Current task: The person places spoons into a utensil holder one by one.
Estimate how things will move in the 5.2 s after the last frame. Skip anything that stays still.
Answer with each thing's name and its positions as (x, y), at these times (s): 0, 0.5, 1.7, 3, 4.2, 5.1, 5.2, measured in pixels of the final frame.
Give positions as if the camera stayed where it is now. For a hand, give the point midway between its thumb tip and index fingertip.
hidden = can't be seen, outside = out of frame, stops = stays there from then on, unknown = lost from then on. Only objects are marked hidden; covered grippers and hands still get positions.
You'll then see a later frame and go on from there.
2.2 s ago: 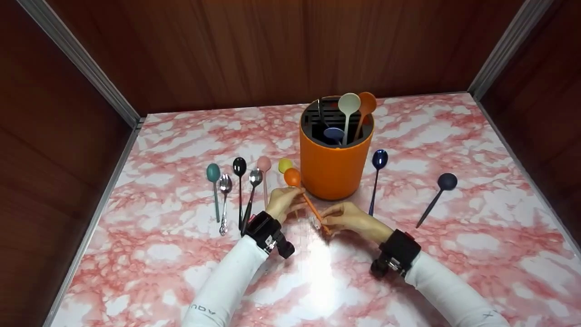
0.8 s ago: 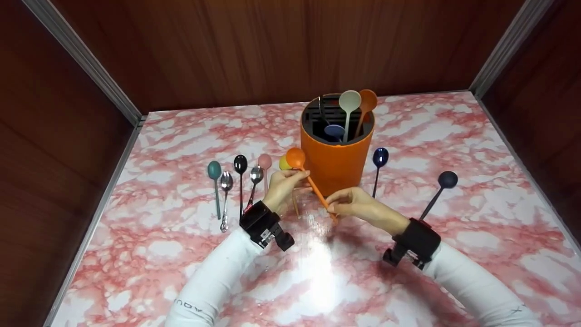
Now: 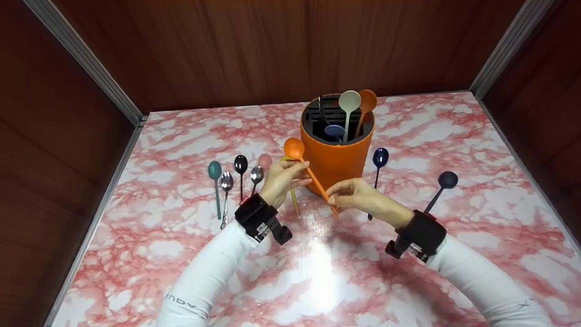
orange plastic spoon: (312, 177) (311, 169) (309, 158) (290, 98) (309, 117) (317, 128) (315, 126)
left hand: (312, 161) (311, 155) (307, 136) (288, 84) (307, 104) (304, 113) (300, 114)
right hand: (331, 197) (331, 191) (332, 189) (346, 193) (349, 197) stops

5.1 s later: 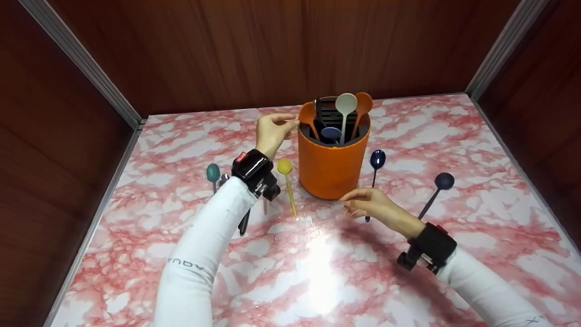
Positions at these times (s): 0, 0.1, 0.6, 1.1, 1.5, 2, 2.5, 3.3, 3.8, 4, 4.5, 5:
steel spoon with black handle: (245, 220) (245, 220) (245, 220) (245, 220) (245, 220) (245, 220) (245, 220) (252, 191) (252, 196) (253, 197) (256, 198) (265, 195)
left hand: (301, 116) (297, 117) (276, 134) (268, 152) (262, 162) (257, 172) (256, 178) (255, 186) (259, 187) (261, 188) (264, 190) (269, 190)
right hand: (348, 200) (348, 200) (348, 201) (351, 202) (352, 203) (355, 205) (355, 208) stops

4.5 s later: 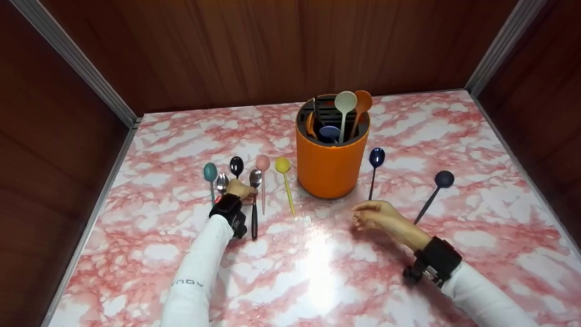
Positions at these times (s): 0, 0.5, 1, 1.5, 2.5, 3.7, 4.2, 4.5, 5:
steel spoon with black handle: (254, 203) (261, 205) (273, 207) (282, 207) (302, 208) (306, 202) (308, 196) (309, 193) (311, 186)
left hand: (262, 188) (267, 189) (276, 189) (284, 189) (301, 191) (306, 184) (307, 177) (309, 172) (310, 163)
right hand: (357, 210) (355, 211) (351, 212) (341, 213) (325, 221) (326, 221) (328, 215) (328, 211) (328, 204)

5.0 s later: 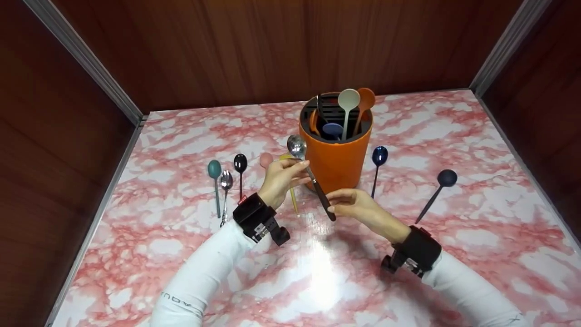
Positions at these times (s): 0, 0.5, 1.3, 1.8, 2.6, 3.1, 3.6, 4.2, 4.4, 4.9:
steel spoon with black handle: (312, 178) (314, 171) (314, 153) (313, 142) (312, 125) (311, 116) (305, 105) (299, 99) (300, 101) (303, 105)
left hand: (312, 160) (314, 153) (313, 135) (313, 125) (312, 108) (310, 100) (303, 90) (296, 84) (297, 85) (300, 91)
right hand: (331, 201) (332, 194) (333, 177) (335, 168) (336, 153) (337, 149) (340, 155) (346, 165) (347, 167) (348, 170)

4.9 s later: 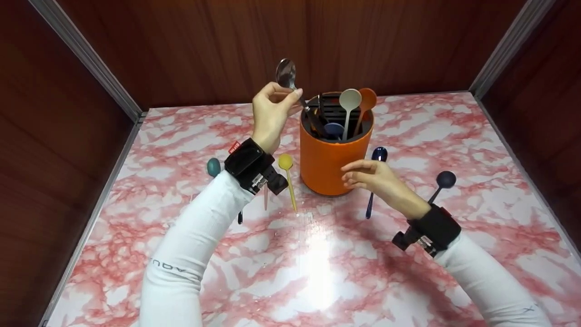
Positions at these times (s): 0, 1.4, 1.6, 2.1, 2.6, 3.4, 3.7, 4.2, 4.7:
steel spoon with black handle: (304, 104) (314, 128) stops
left hand: (302, 90) (315, 116) (315, 117) (317, 120) (309, 126) (271, 147) (257, 153) (241, 164) (231, 176)
right hand: (348, 170) (351, 176) (351, 176) (352, 177) (352, 179) (354, 180) (355, 181) (360, 182) (364, 184)

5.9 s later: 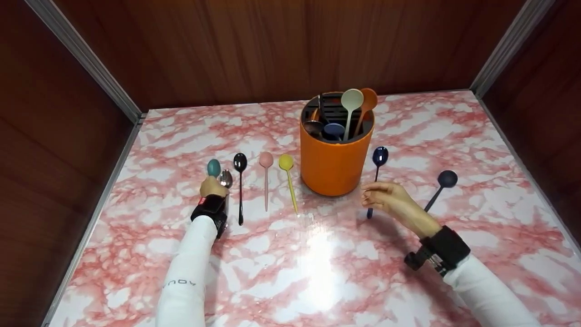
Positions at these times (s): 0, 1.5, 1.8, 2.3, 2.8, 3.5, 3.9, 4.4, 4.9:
ornate silver spoon: (225, 196) (231, 197) (237, 197) (257, 196) (271, 195) (293, 203) (300, 205) (301, 204) (305, 199)
left hand: (229, 187) (234, 186) (240, 184) (258, 183) (271, 186) (292, 193) (298, 195) (301, 192) (305, 186)
right hand: (369, 188) (369, 191) (363, 194) (346, 197) (325, 206) (313, 213) (314, 217) (315, 219) (320, 214)

